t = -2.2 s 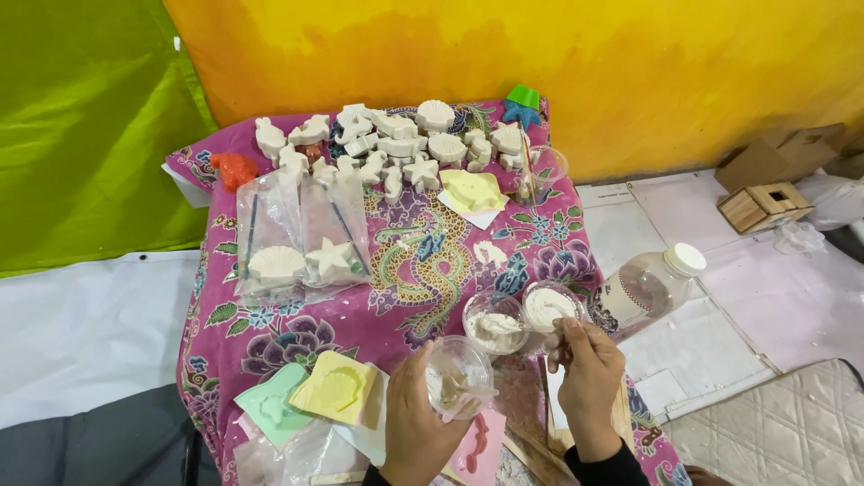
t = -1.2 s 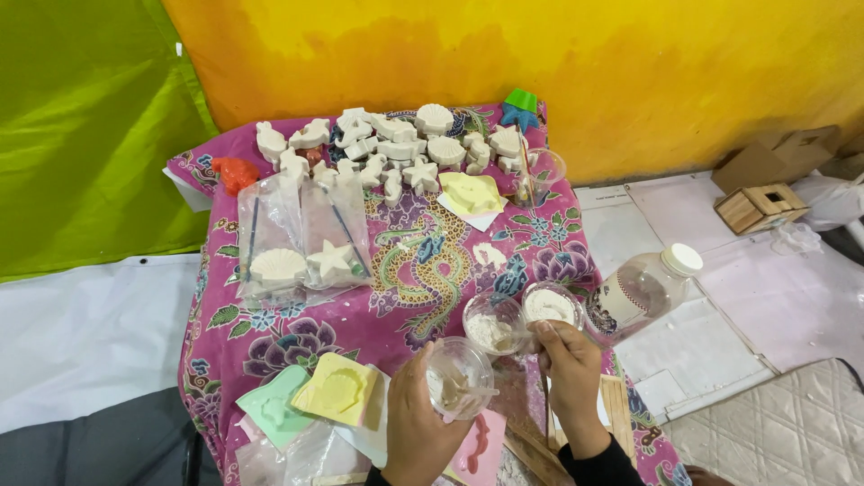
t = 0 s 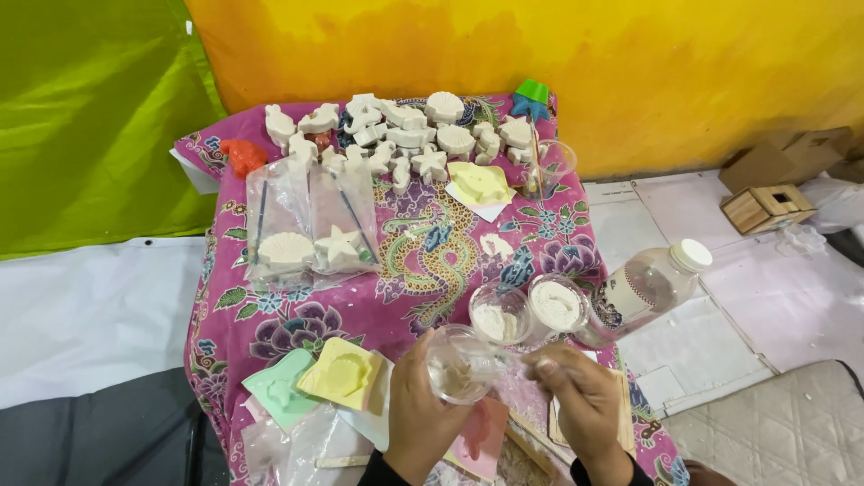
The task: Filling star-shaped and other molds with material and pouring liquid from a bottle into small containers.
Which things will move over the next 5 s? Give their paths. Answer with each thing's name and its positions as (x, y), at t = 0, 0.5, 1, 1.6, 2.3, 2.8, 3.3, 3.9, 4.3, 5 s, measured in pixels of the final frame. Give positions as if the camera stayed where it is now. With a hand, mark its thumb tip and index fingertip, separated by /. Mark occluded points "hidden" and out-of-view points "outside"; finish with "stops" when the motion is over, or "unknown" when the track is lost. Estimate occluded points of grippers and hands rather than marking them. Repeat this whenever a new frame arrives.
clear plastic mixing cup: (459, 364) (446, 362) (444, 360) (463, 446) (458, 458) (523, 440) (523, 440) (523, 440) (523, 440) (498, 479)
clear plastic spoon: (497, 363) (529, 345) stops
pink silicone mold: (479, 435) (479, 435) (481, 450) (503, 396) (473, 396) stops
clear plastic bottle: (643, 289) (643, 289) (643, 289) (643, 289) (643, 289) (634, 289) (694, 350) (688, 397) (685, 425) outside
white bottle cap: (693, 254) (693, 254) (693, 254) (693, 254) (693, 254) (693, 254) (730, 297) (725, 342) (716, 347) (421, 475)
left hand: (480, 392)/(431, 334) (469, 389)/(416, 330) (474, 393)/(418, 330) (497, 482)/(449, 408) (447, 444)/(430, 406) (660, 364)/(665, 310) (741, 306)/(793, 287) (799, 384)/(766, 332) (837, 391)/(740, 349) (458, 477)/(453, 451)
right hand: (547, 367)/(529, 361) (579, 362)/(597, 362) (496, 459)/(501, 418) (524, 406)/(526, 370) (617, 329)/(694, 294) (608, 307)/(656, 275) (698, 376)/(696, 294) (669, 432)/(706, 346) (650, 474)/(702, 382) outside/(611, 442)

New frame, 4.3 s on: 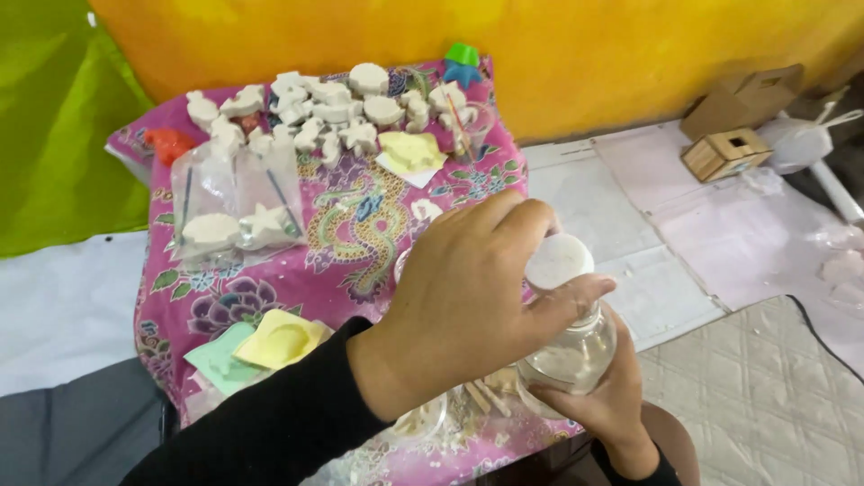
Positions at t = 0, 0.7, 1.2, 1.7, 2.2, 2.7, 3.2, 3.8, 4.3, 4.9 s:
clear plastic mixing cup: (413, 420) (406, 407) (397, 407) (395, 407) (395, 407) (392, 407) (389, 406) (390, 406) (389, 392) (389, 392)
clear plastic bottle: (567, 344) (519, 417) (502, 408) (497, 405) (499, 406) (502, 408) (500, 408) (505, 405) (488, 408) (487, 398)
white bottle cap: (559, 263) (342, 414) (341, 412) (339, 414) (340, 414) (337, 414) (333, 413) (335, 411) (313, 374) (429, 358)
left hand: (597, 280)/(538, 255) (366, 409)/(368, 389) (364, 408)/(369, 394) (365, 409)/(369, 397) (366, 409)/(369, 395) (365, 409)/(369, 395) (365, 409)/(367, 397) (364, 400)/(364, 407) (300, 364)/(339, 360) (461, 368)/(435, 338)
right hand: (536, 390)/(584, 305) (540, 474)/(522, 371) (531, 455)/(506, 361) (527, 447)/(499, 358) (530, 449)/(501, 361) (533, 449)/(504, 360) (530, 447)/(502, 362) (528, 456)/(506, 358) (494, 465)/(497, 356) (479, 432)/(502, 350)

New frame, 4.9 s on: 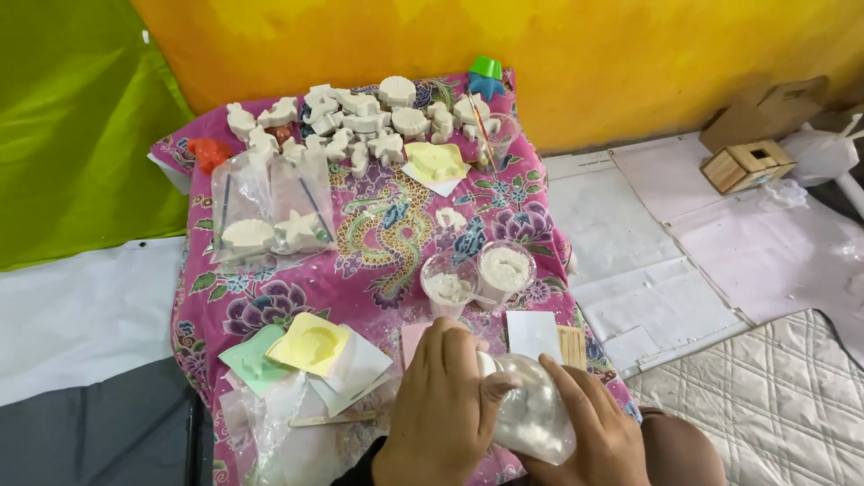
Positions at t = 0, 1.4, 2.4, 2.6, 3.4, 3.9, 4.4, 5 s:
clear plastic mixing cup: (432, 401) (432, 401) (432, 401) (432, 401) (429, 416) (412, 409) (405, 413) (405, 416)
clear plastic bottle: (531, 409) (606, 465) (577, 249) (581, 250) (571, 253) stops
white bottle cap: (485, 366) hidden (606, 209) (612, 209) (606, 216) stops
left hand: (516, 376)/(484, 347) (579, 418)/(562, 366) (341, 427)/(359, 405) (349, 389)/(377, 381) (457, 458)/(385, 375) (463, 443)/(422, 388) (461, 458)/(428, 407) (460, 461)/(430, 405)
right hand: (520, 444)/(544, 362) outside/(561, 443) (546, 269)/(605, 230) (548, 270)/(609, 228) (508, 409)/(504, 371) (445, 418)/(440, 404) (454, 438)/(438, 425) (454, 438)/(436, 419)

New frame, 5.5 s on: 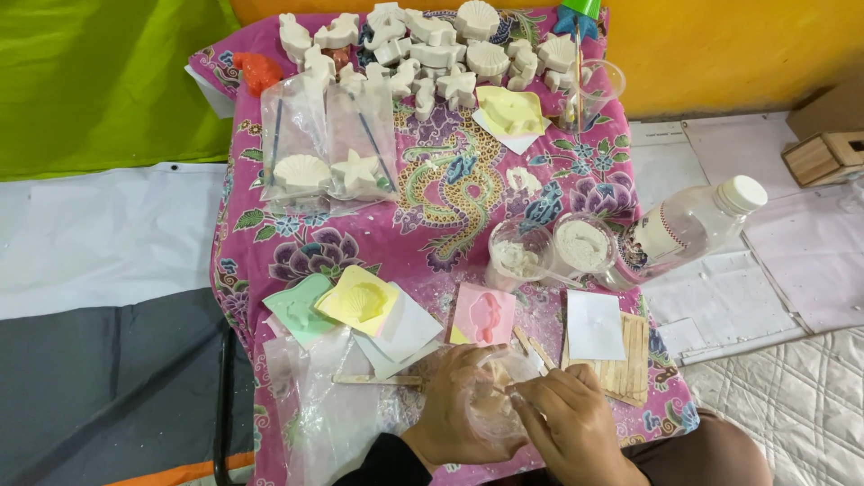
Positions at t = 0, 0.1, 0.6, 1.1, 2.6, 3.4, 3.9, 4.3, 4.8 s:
clear plastic mixing cup: (498, 397) (496, 394) (472, 377) (464, 373) (463, 370) (471, 376) (475, 375) (471, 376) (475, 384)
wooden stirring stick: (502, 389) (498, 394) (477, 368) (464, 361) (470, 362) (472, 370) (473, 375) (462, 380) (468, 387)
left hand: (529, 436)/(494, 379) (525, 433)/(493, 375) (508, 410)/(463, 360) (493, 401)/(457, 357) (496, 403)/(457, 351) (496, 411)/(465, 361) (505, 417)/(468, 368) (497, 413)/(466, 357) (492, 430)/(477, 346)
right hand: (517, 401)/(515, 395) (514, 410)/(513, 410) (499, 394)/(481, 370) (472, 375)/(472, 371) (488, 373)/(475, 368) (483, 401)/(466, 384) (479, 395)/(477, 392) (494, 408)/(472, 396) (514, 408)/(488, 399)

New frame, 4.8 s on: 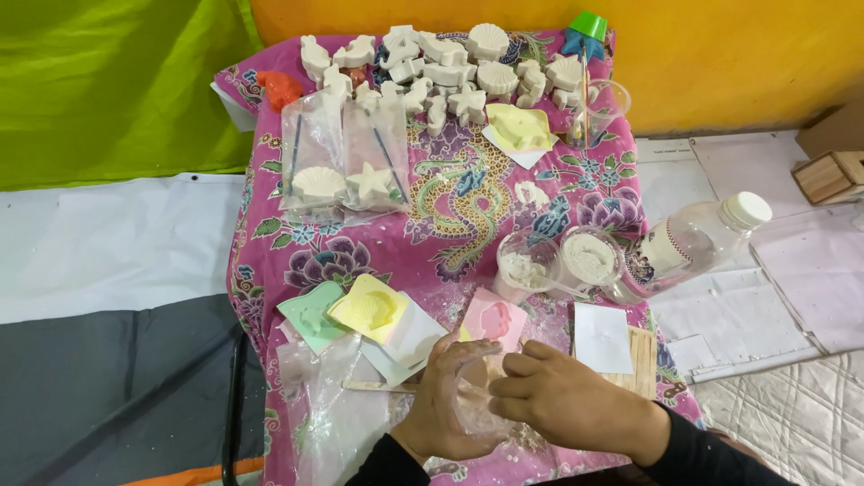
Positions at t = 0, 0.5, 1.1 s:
wooden stirring stick: (477, 394) (483, 390) (491, 385)
right hand: (522, 416)/(497, 406) (511, 402)/(488, 383) (504, 417)/(496, 402)

